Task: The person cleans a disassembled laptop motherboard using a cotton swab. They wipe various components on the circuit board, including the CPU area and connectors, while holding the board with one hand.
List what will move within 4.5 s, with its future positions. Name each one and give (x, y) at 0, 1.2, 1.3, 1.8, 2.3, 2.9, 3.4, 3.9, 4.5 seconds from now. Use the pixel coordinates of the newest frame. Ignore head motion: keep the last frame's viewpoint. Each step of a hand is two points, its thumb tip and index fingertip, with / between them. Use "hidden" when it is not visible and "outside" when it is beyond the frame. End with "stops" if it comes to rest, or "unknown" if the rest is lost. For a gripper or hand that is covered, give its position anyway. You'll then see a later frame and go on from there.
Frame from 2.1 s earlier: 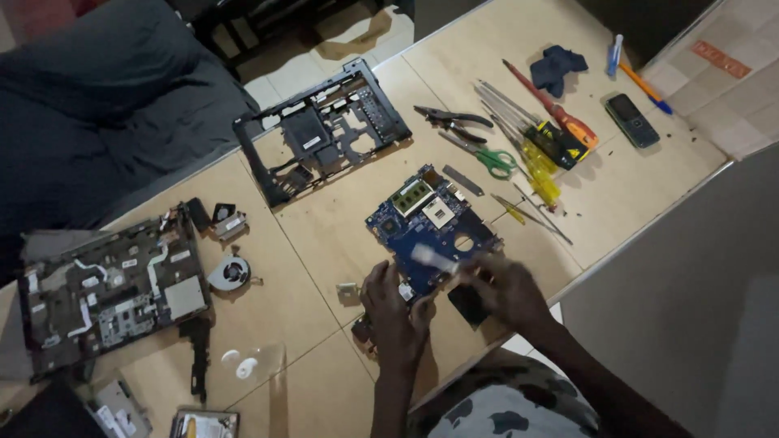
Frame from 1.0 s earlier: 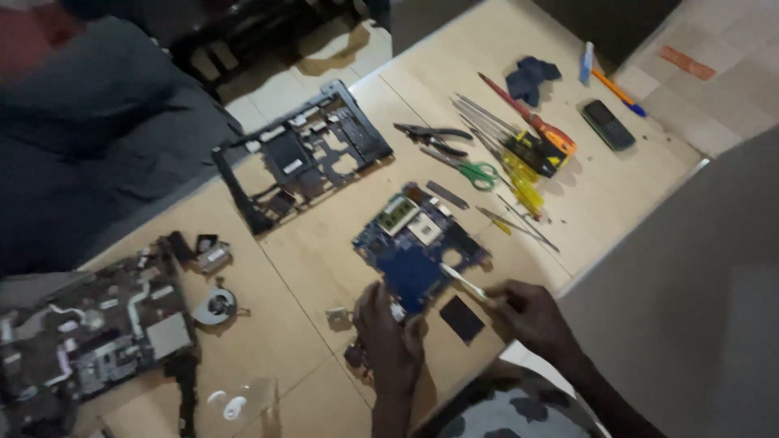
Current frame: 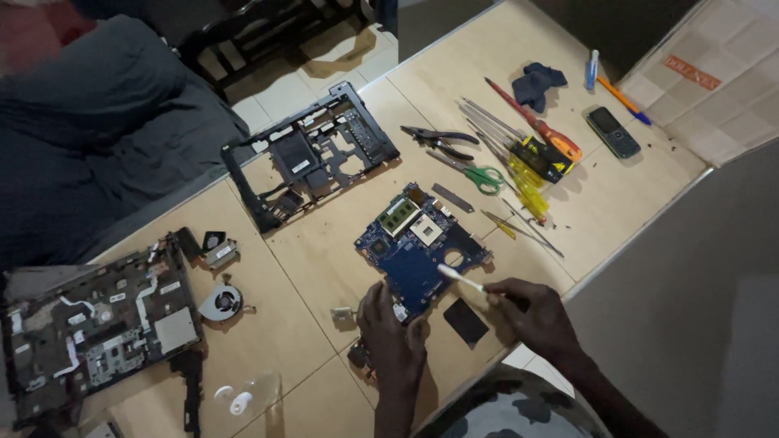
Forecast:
white toothbrush: (473, 286) (465, 294) (477, 272) (455, 269) (449, 276) (431, 286) (426, 306) (457, 338) (497, 302)
right hand: (485, 302)/(479, 297) (490, 301)/(478, 292) (497, 275)/(487, 266) (479, 253)/(462, 254) (465, 265)/(456, 267) (447, 281)/(441, 279) (445, 332)/(439, 314) (476, 360)/(467, 343) (518, 323)/(504, 307)

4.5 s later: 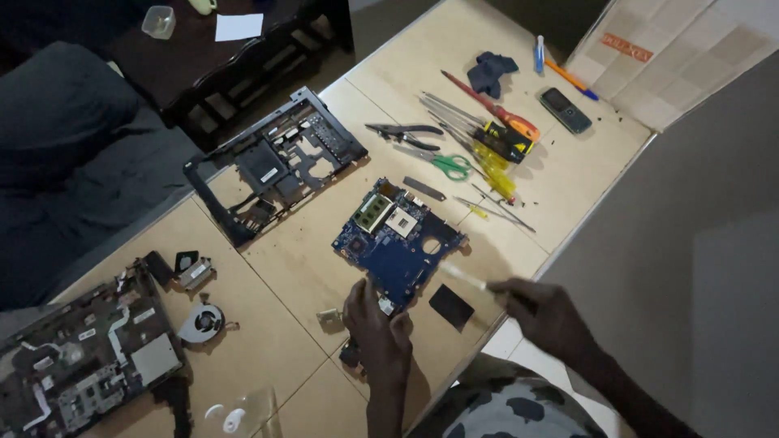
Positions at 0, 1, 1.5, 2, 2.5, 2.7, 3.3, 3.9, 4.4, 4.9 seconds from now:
white toothbrush: (477, 283) (456, 224) (452, 229) (467, 251) (429, 256) (441, 227) (436, 241) (479, 256) (515, 202) (475, 221)
left hand: (395, 313)/(371, 278) (400, 305)/(372, 274) (396, 306)/(371, 274) (402, 303)/(371, 276) (401, 303)/(370, 273) (396, 301)/(369, 275) (404, 304)/(371, 274) (402, 305)/(367, 276) (400, 303)/(367, 276) (422, 286)/(423, 266)
right hand: (499, 301)/(484, 288) (471, 245)/(461, 236) (470, 245)/(460, 239) (485, 262)/(473, 256) (453, 248)/(439, 248) (454, 245)/(444, 238) (443, 260)/(432, 253) (498, 268)/(489, 261) (539, 191)/(521, 191) (484, 206)/(483, 207)

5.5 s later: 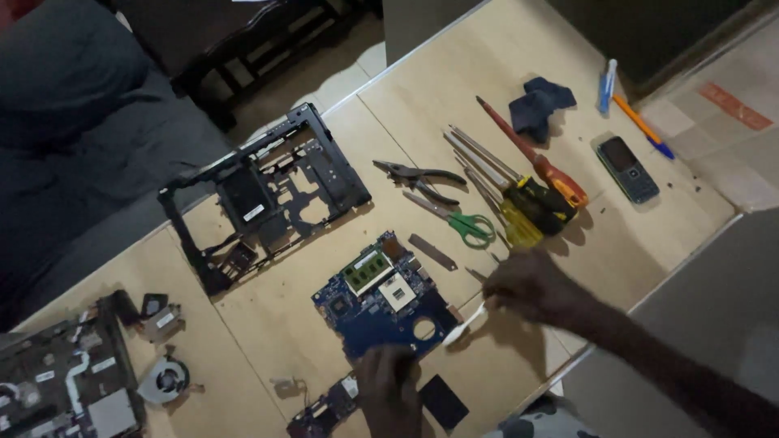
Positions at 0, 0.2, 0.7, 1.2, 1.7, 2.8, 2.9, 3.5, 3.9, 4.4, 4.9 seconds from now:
blue laptop motherboard: (376, 326) (377, 328) (382, 330) (379, 325) (375, 331) (378, 320) (376, 347) (361, 384) (375, 371) (371, 353) (360, 418)
white toothbrush: (472, 319) (506, 298) (509, 296) (474, 320) (488, 304) (521, 322) (497, 342) (400, 306) (378, 282) (360, 302) (401, 391)
left hand: (405, 379)/(409, 355) (405, 384)/(410, 359) (409, 368)/(412, 357) (408, 370)/(410, 357) (401, 368)/(409, 359) (373, 360)/(373, 359) (361, 371)/(364, 368) outside/(288, 424) outside/(304, 379) (339, 414)/(294, 391) outside/(275, 433)
right hand: (492, 298)/(488, 293) (514, 286)/(513, 281) (518, 288)/(518, 284) (488, 307)/(490, 305) (503, 298)/(506, 292) (532, 338)/(524, 311) (484, 356)/(471, 300) (369, 318)/(387, 321) (353, 300)/(395, 307) (376, 302)/(368, 296) (433, 403)/(428, 398)

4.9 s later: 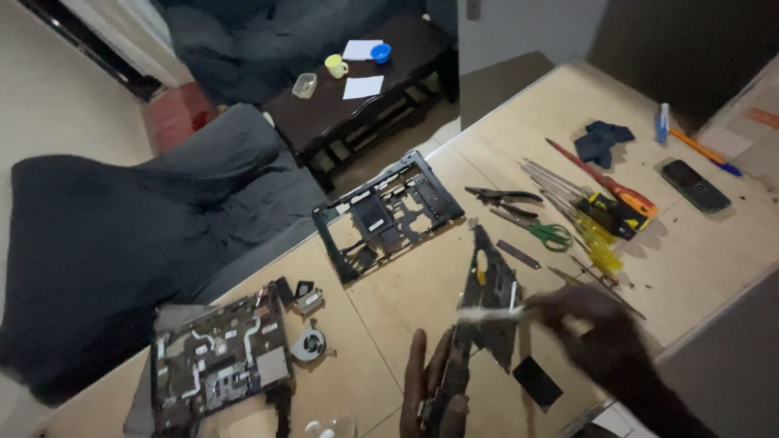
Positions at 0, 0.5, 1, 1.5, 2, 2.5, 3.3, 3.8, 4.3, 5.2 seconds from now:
blue laptop motherboard: (483, 314) (494, 327) (470, 301) (469, 311) (449, 318) (453, 319) (455, 312) (443, 313) (437, 313) (420, 324)
white toothbrush: (509, 314) (540, 370) (515, 395) (524, 404) (582, 389) (535, 418) (554, 421) (533, 402) (525, 421) (587, 399)
left hand: (459, 388)/(418, 335) (474, 411)/(472, 339) (490, 370)/(492, 331) (492, 345)/(478, 331) (465, 407)/(482, 355) (487, 406)/(498, 364) (495, 370)/(476, 335) (484, 397)/(492, 357) (472, 402)/(481, 357) (443, 419)/(454, 363)
right hand: (534, 323)/(530, 318) (582, 358)/(564, 359) (558, 396)/(537, 376) (567, 402)/(544, 383) (626, 379)/(598, 379) (581, 414)/(560, 400) (618, 437)/(576, 394) (578, 399)/(553, 388) (564, 410)/(545, 399) (622, 384)/(603, 384)

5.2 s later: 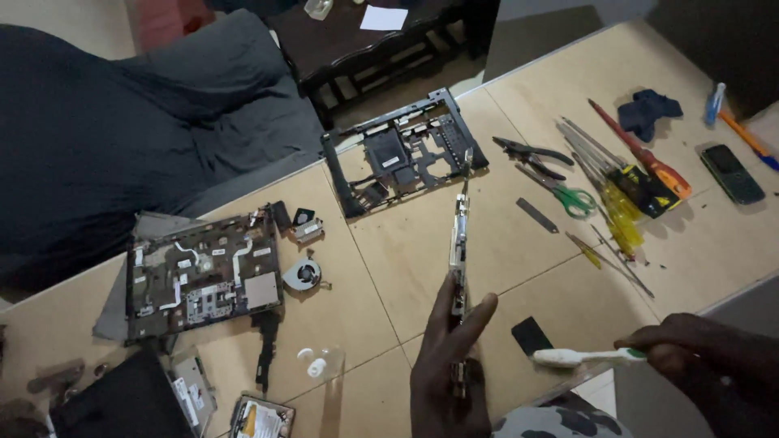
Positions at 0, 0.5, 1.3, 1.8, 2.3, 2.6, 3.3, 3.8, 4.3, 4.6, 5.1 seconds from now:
blue laptop motherboard: (459, 249) (461, 249) (479, 267) (462, 286) (475, 318) (474, 301) (476, 285) (464, 279) (525, 288) (485, 344) (448, 286)
white toothbrush: (602, 355) (548, 335) (597, 329) (585, 278) (544, 298) (561, 282) (549, 300) (531, 312) (530, 260) (604, 253) (625, 204)
left hand: (470, 350)/(493, 294) (493, 353)/(503, 297) (493, 354)/(509, 302) (464, 352)/(459, 281) (493, 336)/(455, 248) (487, 302)/(452, 230) (486, 284)/(469, 233) (468, 289)/(460, 236) (545, 335)/(527, 272) (404, 315)/(379, 292) (362, 318)/(375, 312)
right hand: (647, 344)/(621, 343) (598, 352)/(573, 334) (634, 332)/(616, 308) (604, 279)/(589, 270) (569, 288)/(538, 294) (606, 280)/(582, 277) (623, 323)/(591, 287) (594, 308)/(576, 290) (527, 312)/(518, 266) (562, 275)/(544, 266) (605, 228)/(588, 242)

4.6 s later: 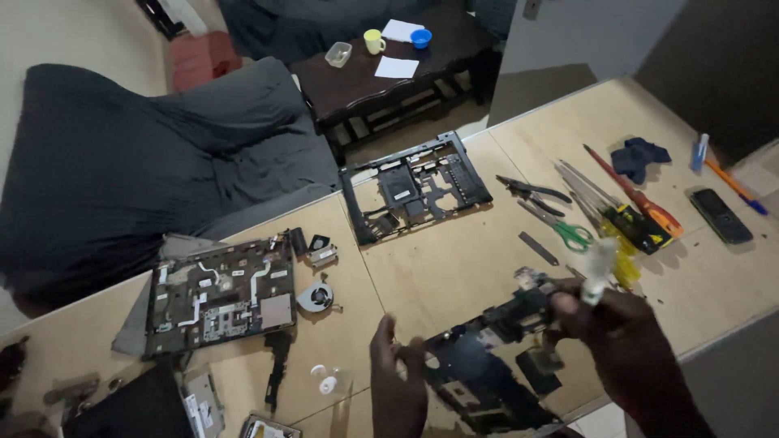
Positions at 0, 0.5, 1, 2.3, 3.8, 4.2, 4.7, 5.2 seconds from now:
blue laptop motherboard: (489, 365) (455, 309) (465, 300) (468, 305) (449, 295) (430, 290) (405, 312) (522, 213)
white toothbrush: (595, 280) (613, 238) (580, 231) (588, 235) (644, 278) (632, 271) (599, 244) (689, 110)
left hand: (413, 336)/(389, 316) (375, 336)/(387, 332) (396, 335)/(401, 325) (393, 331)/(399, 323) (385, 340)/(421, 282) (373, 339)/(400, 274) (308, 295)/(318, 312) (458, 224)/(457, 220)
right hand: (558, 299)/(542, 292) (597, 259)/(582, 273) (573, 252)/(555, 243) (568, 255)/(559, 251) (618, 300)/(600, 281) (611, 294)/(590, 279) (582, 277)/(561, 255) (671, 146)/(644, 157)

